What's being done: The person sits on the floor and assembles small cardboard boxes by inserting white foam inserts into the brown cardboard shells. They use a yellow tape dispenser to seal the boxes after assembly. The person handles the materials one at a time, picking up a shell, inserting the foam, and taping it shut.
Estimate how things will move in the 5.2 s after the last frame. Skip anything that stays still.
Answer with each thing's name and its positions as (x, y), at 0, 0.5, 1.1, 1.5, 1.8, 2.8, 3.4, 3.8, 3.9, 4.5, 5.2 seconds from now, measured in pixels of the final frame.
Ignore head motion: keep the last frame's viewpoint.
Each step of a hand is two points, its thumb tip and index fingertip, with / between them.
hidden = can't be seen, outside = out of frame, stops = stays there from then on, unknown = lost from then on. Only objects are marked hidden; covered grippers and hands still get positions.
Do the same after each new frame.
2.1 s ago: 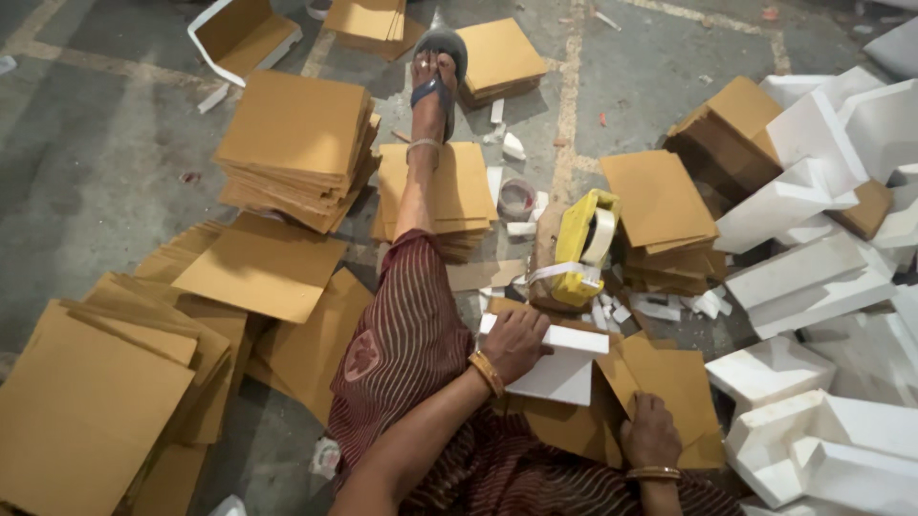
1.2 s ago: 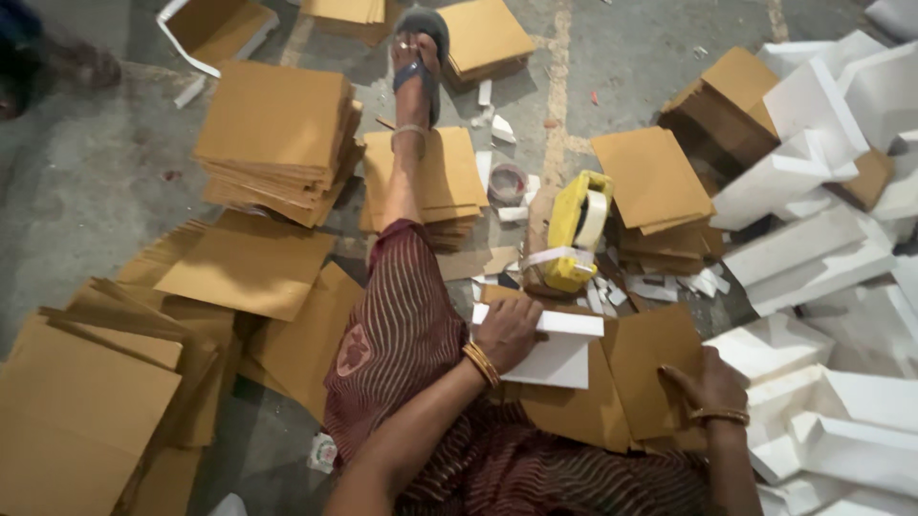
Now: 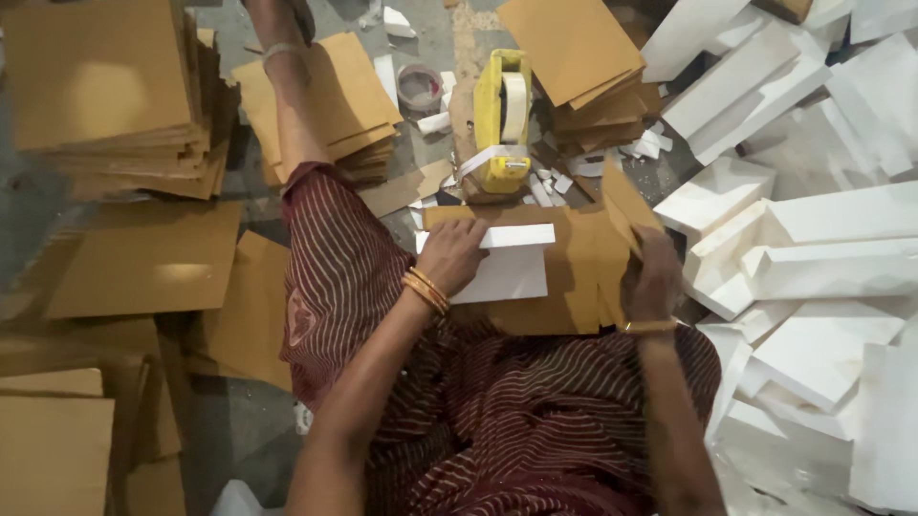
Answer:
white L-shaped foam insert: (498, 258) (505, 246) (501, 235) (502, 238) (492, 226) (491, 225) (486, 227) (480, 224) (472, 226) stops
brown cardboard sheet: (628, 215) (499, 288) (499, 272) (490, 277) (484, 265) (487, 261) (478, 264) stops
left hand: (486, 253)/(484, 227) (492, 257)/(497, 228) (495, 249)/(483, 227) (487, 252)/(488, 224) (453, 247)/(424, 213) (463, 243)/(421, 220) (442, 243)/(418, 221) (435, 235)/(442, 199) (473, 236)/(461, 214) (477, 240)/(455, 215) (474, 241)/(453, 210)
right hand: (630, 251)/(630, 233) (481, 325)/(477, 294) (486, 292)/(494, 270) (521, 246)/(538, 216) (521, 239)/(536, 209) (513, 245)/(536, 204) (498, 244)/(523, 217) (489, 244)/(518, 208) (487, 240)/(515, 205) (480, 240)/(501, 209) (482, 238)/(513, 204)

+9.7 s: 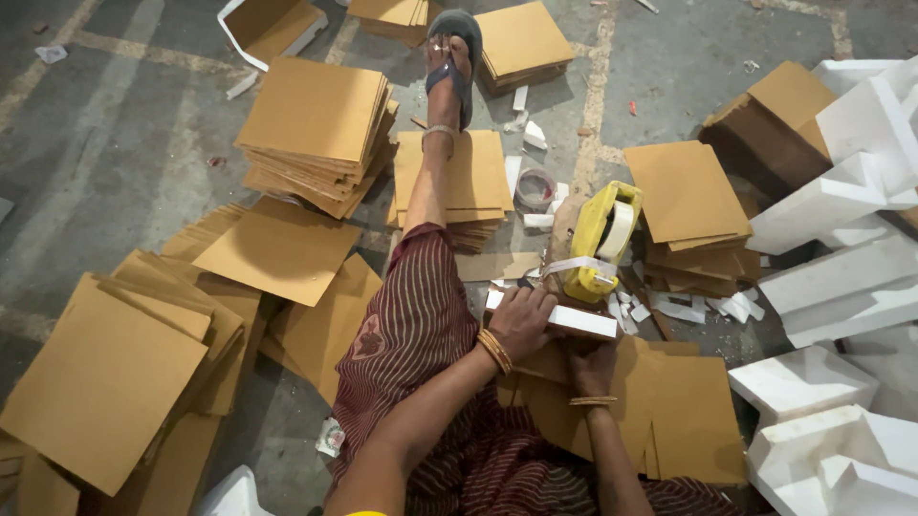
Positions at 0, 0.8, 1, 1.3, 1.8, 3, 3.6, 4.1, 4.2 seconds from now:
white L-shaped foam insert: (555, 318) (555, 328) (556, 328) (558, 325) (553, 316) (558, 320) (575, 340) (594, 359) (596, 358)
brown cardboard sheet: (546, 355) (555, 364) (557, 364) (558, 358) (550, 354) (554, 357) (564, 377) (577, 393) (578, 393)
left hand: (556, 331)/(550, 303) (551, 342)/(553, 313) (551, 342)/(555, 311) (552, 337)/(555, 311) (546, 329)/(552, 299) (545, 326)/(559, 306) (557, 342)/(575, 326) (539, 336)/(561, 319) (540, 330)/(560, 322)
right hand: (564, 335)/(599, 315) (626, 282)/(616, 284) (616, 289)/(612, 290) (596, 363)/(591, 363) (594, 345)/(597, 348) (605, 313)/(599, 313) (617, 337)/(624, 322) (635, 397)/(649, 369) (641, 386)/(648, 357)

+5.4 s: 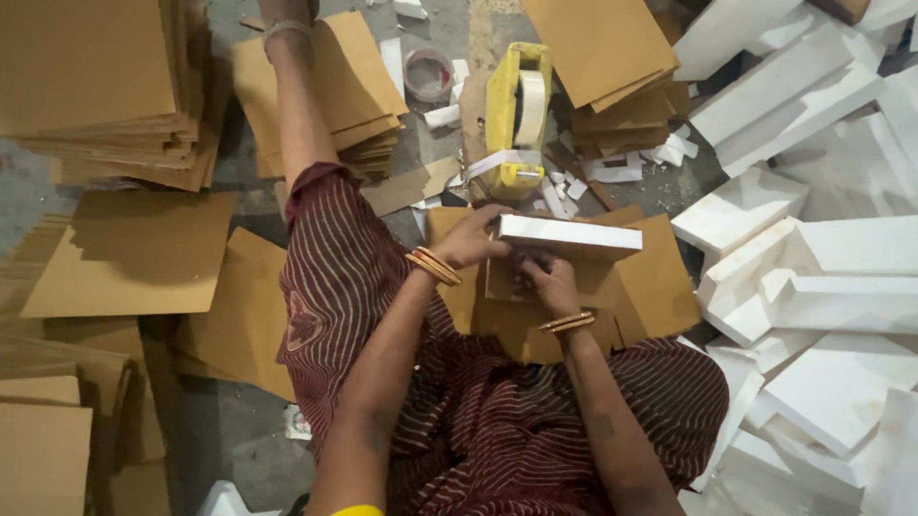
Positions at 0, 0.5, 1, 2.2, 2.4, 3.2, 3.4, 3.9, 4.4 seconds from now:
white L-shaped foam insert: (567, 238) (570, 233) (570, 234) (566, 196) (569, 198) (488, 234) stops
brown cardboard sheet: (552, 275) (545, 269) (550, 271) (556, 254) (558, 246) (502, 269) stops
left hand: (509, 249)/(513, 213) (506, 247)/(508, 217) (498, 248)/(505, 215) (534, 245)/(506, 193) (519, 247)/(520, 208) (493, 239)/(493, 224) (493, 235)/(495, 223) stops
right hand: (522, 259)/(516, 258) (557, 237)/(562, 234) (526, 211)/(522, 206) (587, 248)/(601, 225) (573, 256)/(574, 244) (545, 161)/(542, 164) (548, 223)/(545, 224) (536, 247)/(535, 247) (545, 200)/(537, 201)

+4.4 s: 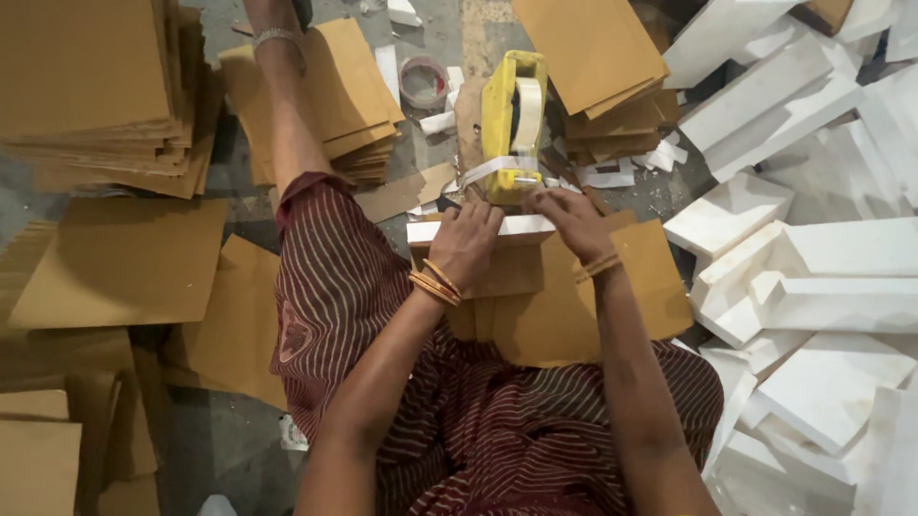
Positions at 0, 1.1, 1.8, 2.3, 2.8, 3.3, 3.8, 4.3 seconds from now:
white L-shaped foam insert: (488, 231) (534, 243) (546, 236) (555, 234) (555, 234) (518, 235) (530, 242) (556, 262)
brown cardboard sheet: (501, 267) (525, 279) (522, 273) (548, 269) (536, 272) (514, 279) (527, 285) (529, 298)
left hand: (486, 236)/(494, 219) (472, 239)/(486, 219) (485, 239)/(491, 216) (503, 241)/(496, 206) (490, 247)/(495, 221) (474, 239)/(482, 221) (481, 241)/(487, 227) (516, 266)/(518, 215)
right hand: (540, 201)/(532, 202) (572, 272)/(575, 240) (527, 228)/(524, 225) (509, 258)/(503, 251) (531, 210)/(533, 204) (514, 206)/(510, 206) (544, 220)/(550, 210) (551, 280)/(551, 237)

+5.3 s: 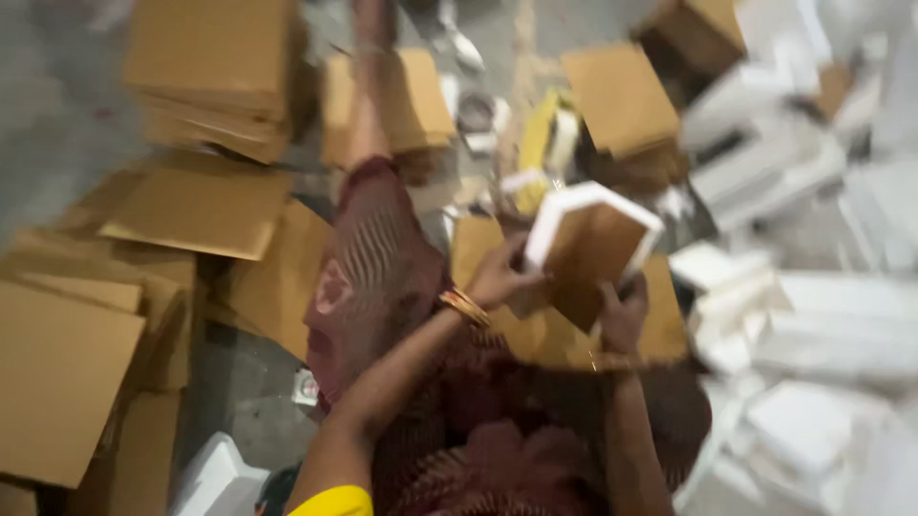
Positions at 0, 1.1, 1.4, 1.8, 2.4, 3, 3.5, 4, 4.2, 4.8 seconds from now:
white L-shaped foam insert: (832, 344) (832, 344) (832, 344) (897, 379) (721, 338) (628, 295) (551, 297) (544, 318) (538, 322) (534, 319)
brown cardboard sheet: hidden (583, 310) (583, 310) (583, 310) (570, 309) (526, 288) (506, 321) (492, 336) stops
left hand: (546, 280)/(538, 232) (515, 303)/(516, 290) (529, 301)/(529, 281) (532, 300)/(535, 279) (538, 295)/(548, 266) (495, 282)/(493, 274) (495, 260)/(504, 260) (503, 278)/(506, 259) (503, 284)/(509, 257) (503, 286)/(504, 245)
right hand: (602, 280)/(614, 277) (612, 291)/(661, 274) (781, 328)/(884, 348) (861, 387)/outside (742, 394)/(768, 361) (651, 332)/(663, 298) (584, 304)/(590, 275) (581, 312)/(584, 276) (577, 315)/(580, 278) (571, 311)/(576, 278)

